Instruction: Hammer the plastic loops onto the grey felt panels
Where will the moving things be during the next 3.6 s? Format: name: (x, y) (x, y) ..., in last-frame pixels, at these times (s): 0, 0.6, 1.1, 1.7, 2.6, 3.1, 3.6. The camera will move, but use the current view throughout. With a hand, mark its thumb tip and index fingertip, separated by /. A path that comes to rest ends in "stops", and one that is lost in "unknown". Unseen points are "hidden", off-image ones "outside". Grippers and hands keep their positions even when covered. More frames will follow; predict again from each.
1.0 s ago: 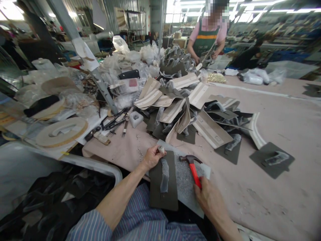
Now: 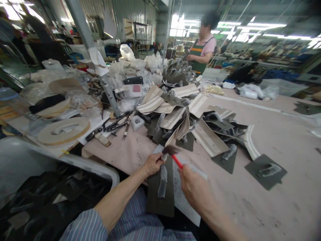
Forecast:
red and black claw hammer: (180, 165) (197, 185) (197, 185) (197, 185) (199, 182) (187, 165) (186, 172)
small metal punch: (164, 157) (163, 158) (144, 131) (158, 150) (164, 151) (166, 155) (166, 156)
grey felt panel with loop: (161, 185) (161, 185) (159, 167) (162, 181) stops
left hand: (164, 161)/(166, 161) (165, 162)/(167, 160) (151, 136)/(149, 133) (163, 154)/(162, 151) (166, 156)/(167, 155) (165, 159)/(168, 158) (165, 159)/(169, 157)
right hand: (187, 165)/(188, 170) (177, 178)/(171, 166) (168, 167)/(170, 167) (175, 171)/(178, 166) (194, 177)/(195, 181) (188, 167)/(191, 173) (185, 174)/(186, 179)

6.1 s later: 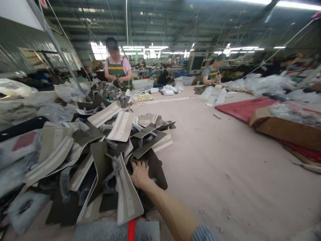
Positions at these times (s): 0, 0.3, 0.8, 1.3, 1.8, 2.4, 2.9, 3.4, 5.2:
red and black claw hammer: (131, 231) (131, 231) (131, 231) (131, 231) (131, 231) (134, 240) (146, 238) (146, 238) hidden
grey felt panel with loop: (128, 191) (128, 191) (111, 199) outside outside outside outside outside outside
grey felt panel with loop: (151, 171) (155, 180) stops
right hand: (126, 172)/(132, 162) (148, 170)/(151, 165) (120, 185)/(124, 183) outside outside outside/(115, 231) outside outside unknown

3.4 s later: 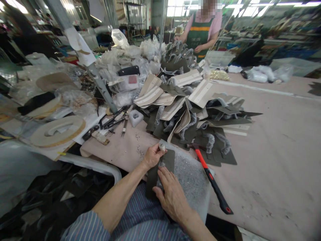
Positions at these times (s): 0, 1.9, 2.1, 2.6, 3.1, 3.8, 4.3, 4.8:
red and black claw hammer: (207, 171) hidden (189, 165) (203, 183) (203, 183) (210, 171) (205, 159) (290, 131)
small metal punch: (162, 147) (164, 151) (164, 150) (164, 151) (147, 133) (163, 148) (167, 152) (166, 153)
grey felt panel with loop: (160, 175) (159, 179) (159, 179) (159, 181) (166, 176) (167, 181) stops
left hand: (166, 151)/(165, 151) (165, 156)/(167, 154) (165, 156)/(167, 154) (166, 157)/(167, 153) (155, 139)/(151, 134) (168, 153)/(167, 151) (167, 156)/(170, 155) (167, 157)/(170, 155)

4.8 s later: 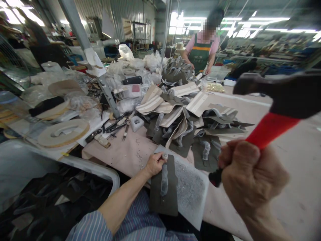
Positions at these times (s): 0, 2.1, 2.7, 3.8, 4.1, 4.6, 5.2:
red and black claw hammer: (258, 137) (201, 186) (201, 186) (202, 171) (193, 162) (192, 169) (198, 190)
small metal punch: (165, 157) (154, 150) (153, 146) (168, 155) (168, 155) (168, 155) (160, 146)
grey felt panel with loop: (178, 130) (181, 130) (164, 182) stops
left hand: (165, 161)/(168, 160) (158, 150)/(157, 151) (157, 150)/(156, 148) (169, 159)/(171, 158) (168, 160)/(171, 159) (168, 160)/(172, 159) (166, 151)/(163, 149)
right hand: (218, 154)/(209, 154) (180, 126)/(181, 128) (175, 179)/(176, 170) (196, 169)/(198, 175) (193, 162)/(196, 166) (190, 175)/(192, 180) (168, 181)/(162, 178)

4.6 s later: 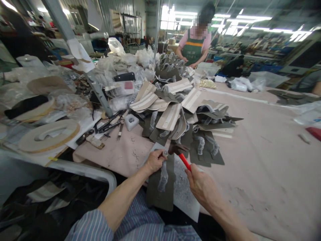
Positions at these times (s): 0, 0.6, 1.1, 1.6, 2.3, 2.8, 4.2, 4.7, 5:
red and black claw hammer: (188, 167) (194, 187) (194, 187) (194, 187) (193, 186) (194, 161) (198, 187) stops
small metal punch: (165, 154) (157, 146) (147, 139) (157, 150) (161, 154) (162, 157) (149, 148) (151, 149) (153, 149)
grey felt panel with loop: (161, 181) (159, 183) (161, 183) (159, 188) (159, 187) (159, 187) (155, 189) hidden hidden
left hand: (165, 159)/(168, 158) (163, 150)/(159, 148) (151, 143)/(148, 139) (163, 154)/(161, 152) (165, 160)/(164, 159) (162, 162)/(164, 161) (156, 151)/(154, 150) unknown
right hand: (187, 173)/(188, 177) (166, 180)/(159, 178) (170, 166)/(170, 164) (155, 177)/(161, 165) (189, 182)/(190, 184) (188, 163)/(187, 169) (162, 174)/(160, 171) (155, 141)/(153, 142) (180, 141)/(180, 136)

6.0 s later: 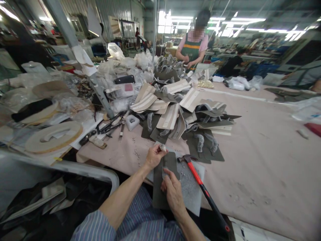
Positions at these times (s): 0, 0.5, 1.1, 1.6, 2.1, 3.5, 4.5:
red and black claw hammer: (199, 181) (197, 174) (198, 180) (206, 154) (213, 140) (189, 182) (189, 182)
small metal punch: (162, 147) (164, 149) (165, 148) (166, 152) (167, 153) (168, 152) (135, 136)
grey felt panel with loop: (165, 179) (167, 180) (167, 180) (167, 180) (167, 180) (167, 180) (147, 159)
left hand: (168, 151)/(166, 150) (168, 153)/(167, 152) (168, 152)/(167, 153) (168, 156)/(170, 155) (167, 156)/(170, 155) (170, 157)/(171, 150) (140, 140)/(138, 136)
right hand: (166, 174)/(164, 169) (187, 175)/(190, 169) (193, 181)/(195, 184) (199, 158)/(200, 165) (203, 147)/(202, 152) (177, 178)/(171, 166) (149, 159)/(148, 158)

